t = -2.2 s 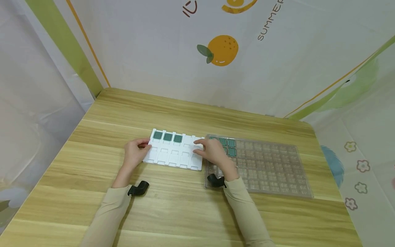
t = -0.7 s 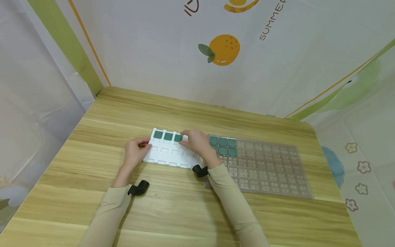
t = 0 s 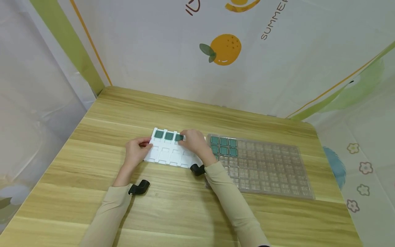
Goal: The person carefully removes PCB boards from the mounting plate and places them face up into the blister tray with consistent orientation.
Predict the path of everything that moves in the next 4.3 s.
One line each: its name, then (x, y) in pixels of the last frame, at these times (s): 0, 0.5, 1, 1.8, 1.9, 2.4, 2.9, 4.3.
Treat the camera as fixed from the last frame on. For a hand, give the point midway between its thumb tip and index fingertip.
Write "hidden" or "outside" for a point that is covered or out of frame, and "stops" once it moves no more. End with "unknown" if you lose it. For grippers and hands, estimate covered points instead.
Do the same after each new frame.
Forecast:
green square PCB board: (179, 137) (179, 137) (179, 137) (180, 137) (181, 137) (184, 137) (186, 139) (201, 145)
right hand: (176, 139) (176, 138) (176, 138) (177, 138) (178, 138) (182, 138) (183, 141) (198, 147)

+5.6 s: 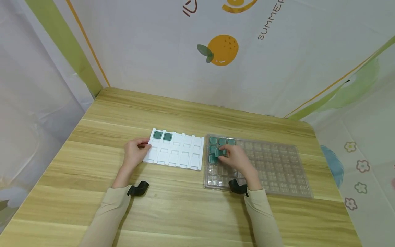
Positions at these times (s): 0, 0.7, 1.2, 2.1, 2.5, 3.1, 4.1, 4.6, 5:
right hand: (216, 154) (221, 159) (221, 160) (220, 157) (215, 155) (207, 151) (193, 149) (184, 146) (178, 143)

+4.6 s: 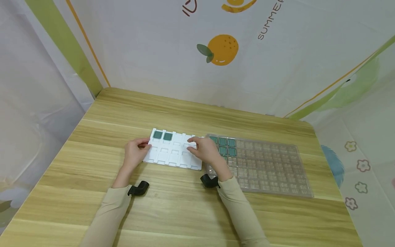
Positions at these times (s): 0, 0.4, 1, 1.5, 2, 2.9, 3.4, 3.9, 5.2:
green square PCB board: (168, 137) (168, 137) (168, 137) (168, 137) (168, 137) (168, 136) (168, 136) (169, 135) (178, 136)
right hand: (184, 146) (178, 143) (171, 139) (167, 136) (165, 135) (165, 137) (165, 137) (166, 136) (175, 137)

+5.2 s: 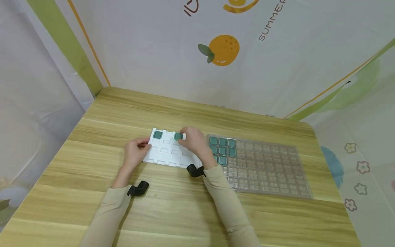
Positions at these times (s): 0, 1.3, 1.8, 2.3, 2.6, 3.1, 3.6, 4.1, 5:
green square PCB board: (178, 137) (197, 142) (206, 143) (215, 147) (222, 150) (231, 157) (233, 160) stops
right hand: (175, 137) (194, 143) (203, 145) (211, 148) (219, 151) (229, 157) stops

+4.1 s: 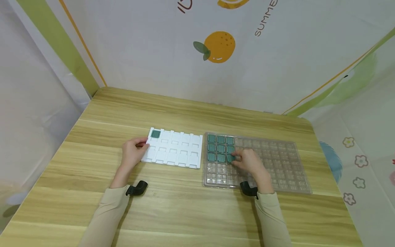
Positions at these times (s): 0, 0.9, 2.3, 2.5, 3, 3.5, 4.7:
right hand: (229, 159) (228, 158) (203, 151) (197, 151) (186, 150) (175, 144) (159, 136)

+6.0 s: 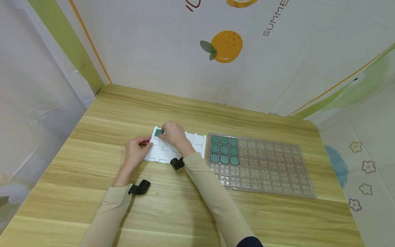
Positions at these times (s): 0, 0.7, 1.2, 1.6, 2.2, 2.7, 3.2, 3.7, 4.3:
green square PCB board: (159, 132) (160, 131) (164, 133) (171, 133) (179, 135) (191, 138) (203, 140) (217, 147) (223, 157)
right hand: (157, 134) (157, 133) (161, 133) (168, 134) (177, 136) (188, 140) (201, 142) (214, 148) (221, 158)

